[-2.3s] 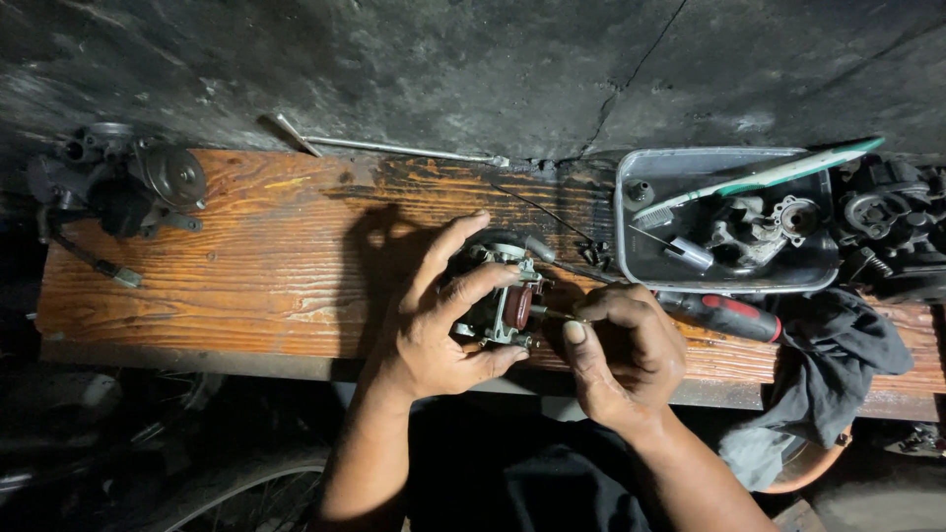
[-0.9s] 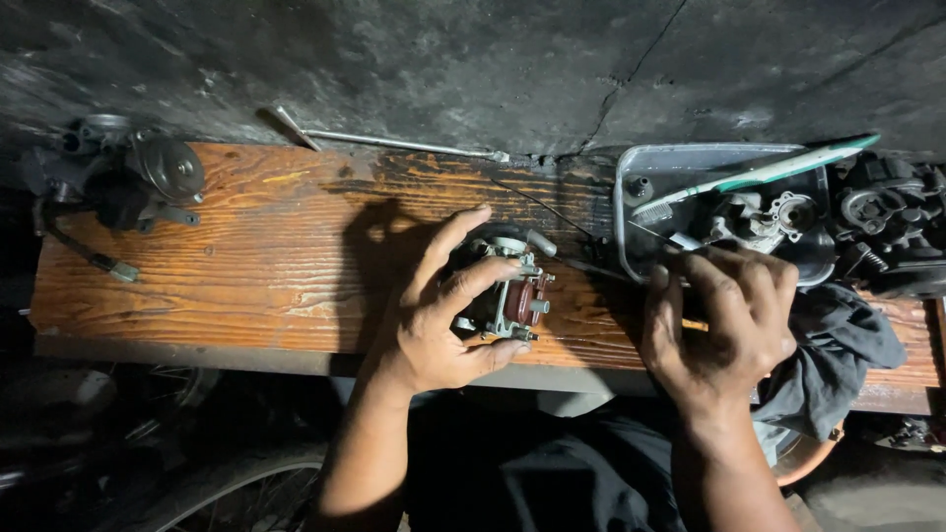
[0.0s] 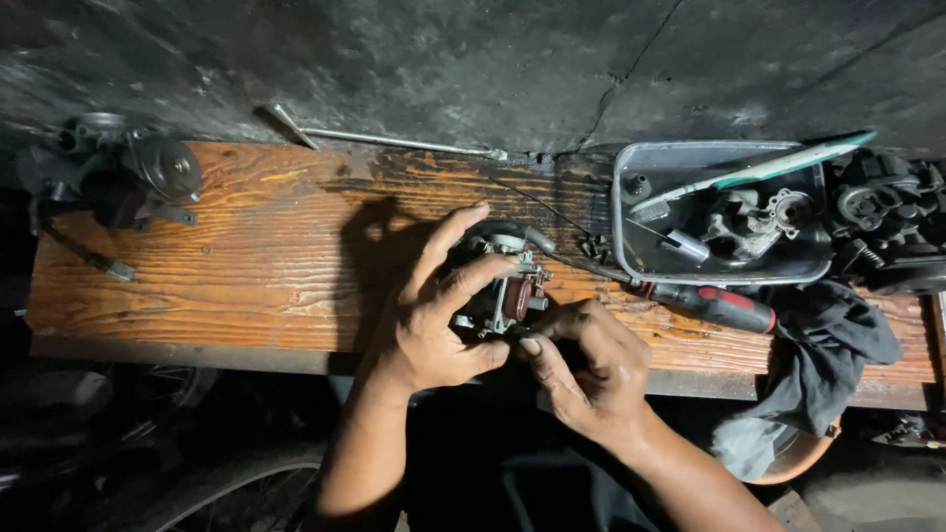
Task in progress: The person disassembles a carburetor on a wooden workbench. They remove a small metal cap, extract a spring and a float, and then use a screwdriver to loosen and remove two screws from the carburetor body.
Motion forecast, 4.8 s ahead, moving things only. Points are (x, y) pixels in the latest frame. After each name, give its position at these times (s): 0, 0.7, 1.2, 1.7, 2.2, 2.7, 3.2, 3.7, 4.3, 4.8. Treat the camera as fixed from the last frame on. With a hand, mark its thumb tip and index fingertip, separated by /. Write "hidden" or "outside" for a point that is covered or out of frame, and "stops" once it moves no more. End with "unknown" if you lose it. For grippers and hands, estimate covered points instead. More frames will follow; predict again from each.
silver carburetor body with black hose: (497, 290) (496, 290) (487, 279) (487, 279) (479, 285) (500, 296) (527, 305) stops
reddish-brown carburetor float: (517, 299) (519, 298) (510, 285) (511, 287) (493, 288) (505, 296) (530, 305) (527, 312) stops
thin metal wire pick: (541, 207) (541, 207) (541, 207) (541, 207) (541, 207) (541, 207) (541, 207) hidden hidden (559, 136)
left hand: (519, 339)/(512, 262) (526, 339)/(513, 263) (520, 325)/(496, 248) (521, 326)/(498, 249) (497, 334)/(455, 249) (519, 348)/(464, 268) (547, 354)/(486, 278) (552, 361)/(486, 292) (554, 358)/(485, 286) (545, 357)/(497, 257)
right hand: (532, 338)/(539, 340) (556, 348)/(567, 331) (723, 326)/(760, 321) (721, 317)/(752, 308) (723, 321)/(747, 321) (717, 322)/(735, 323) (690, 312)/(713, 301) (575, 205)/(586, 212) (569, 202)/(562, 169) (626, 184)/(585, 137)

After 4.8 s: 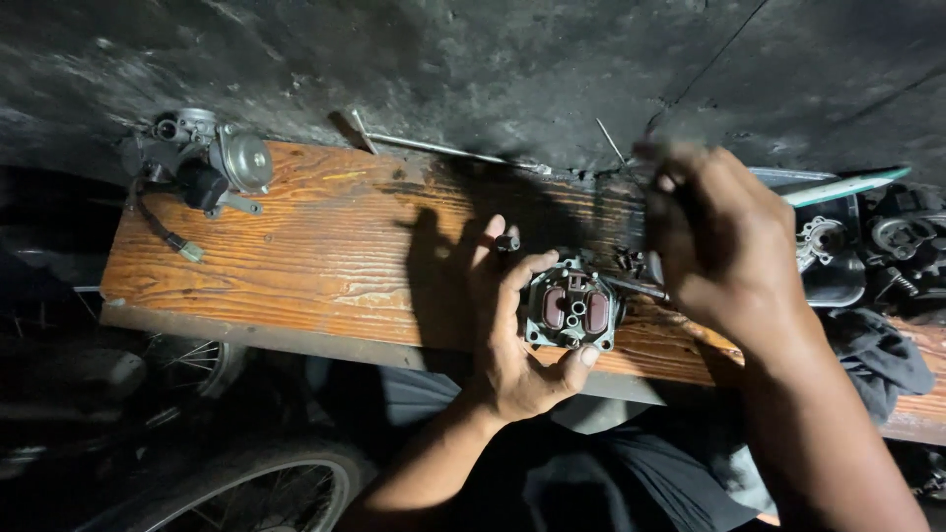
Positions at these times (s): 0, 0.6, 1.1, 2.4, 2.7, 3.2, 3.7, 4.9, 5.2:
thin metal wire pick: (616, 151) (637, 290) (634, 293) (628, 289) (625, 288) (625, 289) (623, 288) (626, 293) (634, 298)
left hand: (592, 350)/(551, 257) (583, 350)/(570, 268) (583, 348)/(566, 271) (590, 353)/(567, 262) (590, 352)/(564, 259) (563, 274)/(569, 264) (559, 270)/(566, 266) (548, 271)/(555, 267) (550, 269)/(557, 266)
right hand: (674, 199)/(640, 153) (695, 319)/(667, 277) (681, 332)/(660, 295) (671, 323)/(645, 296) (667, 322)/(638, 288) (668, 319)/(643, 289) (665, 319)/(644, 288) (661, 316)/(649, 293) (671, 320)/(699, 347)

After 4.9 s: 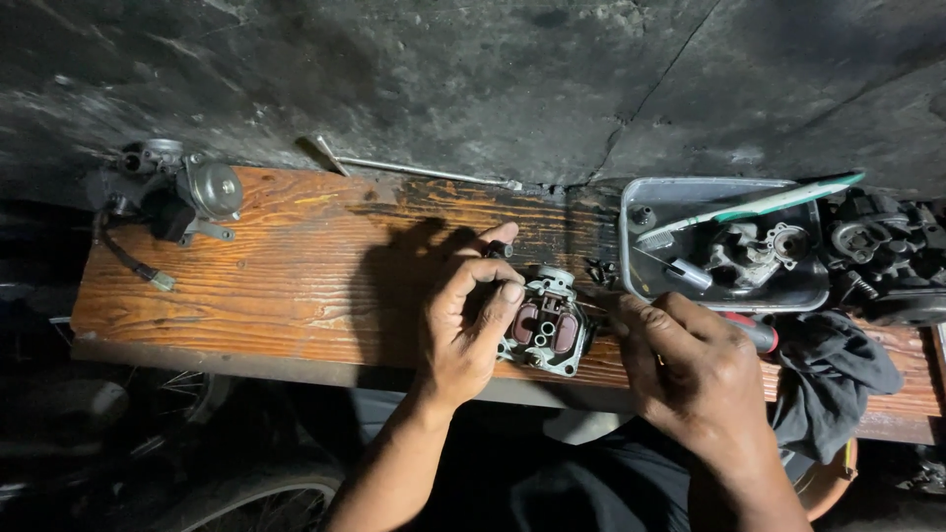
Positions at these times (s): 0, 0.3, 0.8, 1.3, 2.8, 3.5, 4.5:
reddish-brown carburetor float: (547, 325) (545, 326) (542, 324) (539, 325) (533, 324) (551, 317) (586, 238)
thin metal wire pick: (594, 306) (602, 311) (617, 282) hidden (560, 255) (560, 255) hidden
small silver float hinge pin: hidden hidden hidden hidden (518, 367) (529, 370) (544, 345)
left hand: (513, 288)/(522, 284) (514, 287)/(523, 282) (509, 287)/(518, 283) (516, 282)/(519, 278) (501, 372)/(507, 364) (513, 377)/(521, 366) (529, 347)/(538, 338)
right hand: (629, 327)/(617, 305) (639, 330)/(668, 356) (663, 313)/(662, 299) (610, 294)/(612, 278) (550, 364)/(575, 325) (563, 357)/(591, 318) (596, 272)/(631, 235)

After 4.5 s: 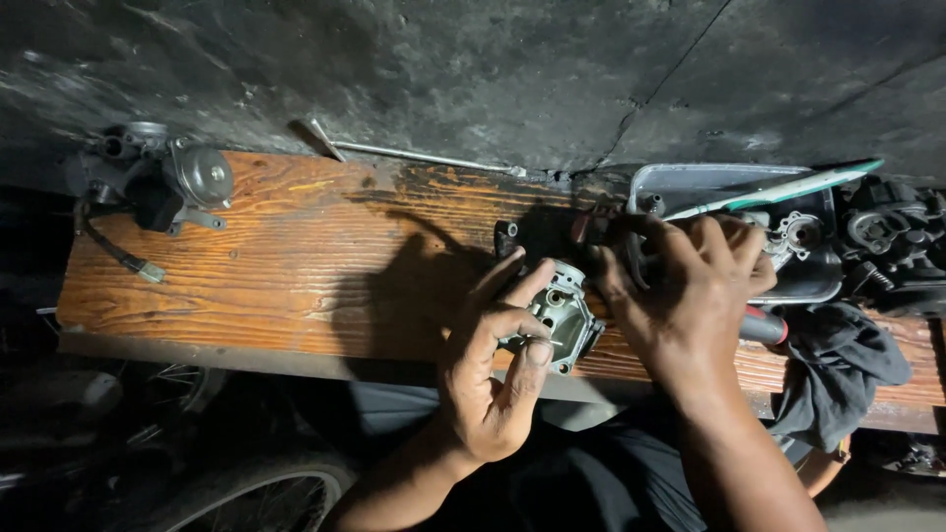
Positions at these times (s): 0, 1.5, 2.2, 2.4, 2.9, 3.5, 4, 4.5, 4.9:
silver carburetor body with black hose: (553, 316) (548, 312) (549, 313) (551, 314) (550, 316) (551, 320) (539, 317) (490, 298) (499, 284)
black and red screwdriver handle: (748, 324) (748, 324) (748, 324) (748, 324) (748, 324) (748, 324) (748, 324) (730, 340) (784, 375)
steel reversible screwdriver shaft: (610, 293) (610, 293) (610, 293) (610, 293) (610, 293) (610, 293) (610, 293) (606, 285) (648, 312)
small silver float hinge pin: (554, 343) (594, 365) hidden hidden hidden hidden hidden hidden hidden
left hand: (540, 346)/(547, 335) (582, 380)/(586, 352) (569, 379)/(525, 306) (563, 384)/(516, 300) (566, 382)/(522, 297) (573, 386)/(516, 292) (572, 384)/(499, 293) (535, 327)/(464, 312) (528, 315)/(500, 287)
right hand: (603, 263)/(640, 224) (614, 377)/(624, 361) (643, 315)/(661, 306) (623, 297)/(632, 304) (623, 294)/(628, 282) (677, 319)/(691, 302) (738, 340)/(771, 320) (709, 359)/(762, 325) (779, 386)/(814, 354)

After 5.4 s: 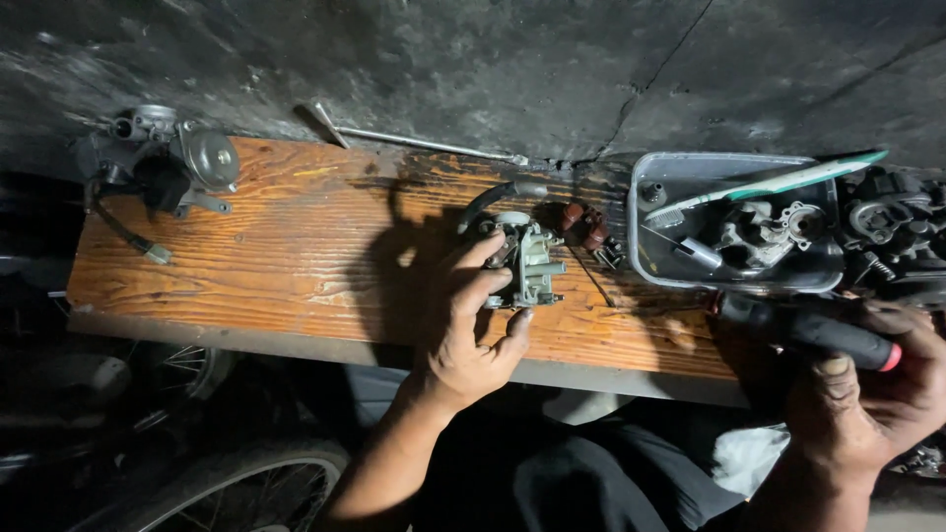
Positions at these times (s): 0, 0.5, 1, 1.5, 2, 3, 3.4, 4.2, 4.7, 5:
black and red screwdriver handle: (806, 330) (799, 317) (754, 326) (761, 329) (776, 323) (769, 327) (761, 324) (764, 322) (775, 321) (756, 322)
steel reversible screwdriver shaft: (661, 300) (645, 300) (630, 333) (631, 336) (637, 342) (567, 350) (564, 340) (600, 349) (622, 350) (611, 338)
left hand: (529, 307)/(501, 272) (529, 335)/(505, 308) (613, 344)/(617, 332) (645, 337)/(643, 322) (643, 411)/(621, 331) (564, 363)/(548, 337) (547, 358)/(532, 340) (580, 367)/(569, 351) (591, 370)/(584, 349) (572, 361)/(575, 344)
right hand: (833, 359)/(871, 321) (857, 340)/(872, 303) (813, 340)/(814, 307) (774, 356)/(784, 286) (786, 343)/(803, 283) (790, 335)/(807, 285) (782, 337)/(804, 289) (796, 331)/(792, 298) (808, 348)/(822, 291) (787, 358)/(810, 306)

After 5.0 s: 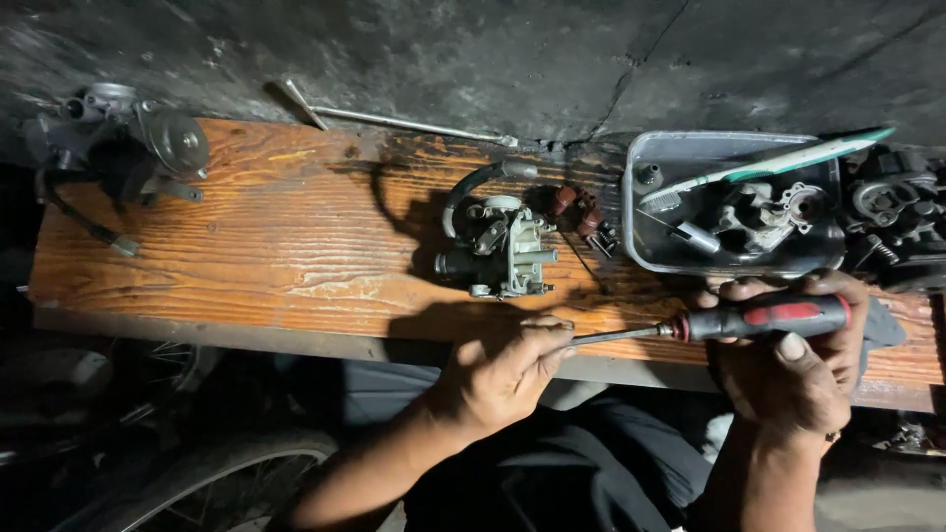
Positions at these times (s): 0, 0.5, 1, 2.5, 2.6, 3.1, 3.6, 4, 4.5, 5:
silver carburetor body with black hose: (503, 250) (503, 250) (503, 250) (523, 274) stops
black and red screwdriver handle: (763, 318) (727, 324) (738, 321) (795, 307) (792, 308) (789, 303) (791, 305) stops
steel reversible screwdriver shaft: (606, 337) (590, 345) (600, 339) (638, 317) stops
left hand: (565, 354)/(567, 337) (573, 360)/(575, 338) (597, 358)/(590, 322) (585, 317)/(539, 247) (583, 315)/(540, 245) (588, 317)/(537, 240) (590, 319)/(539, 242) stops
right hand: (786, 349)/(811, 294) (746, 349)/(750, 301) (735, 352)/(784, 288) (795, 309)/(845, 284) (789, 308)/(845, 283) (793, 308)/(846, 277) (792, 301)/(842, 279) (797, 319)/(848, 285) (808, 323)/(855, 289) (798, 315)/(852, 284)

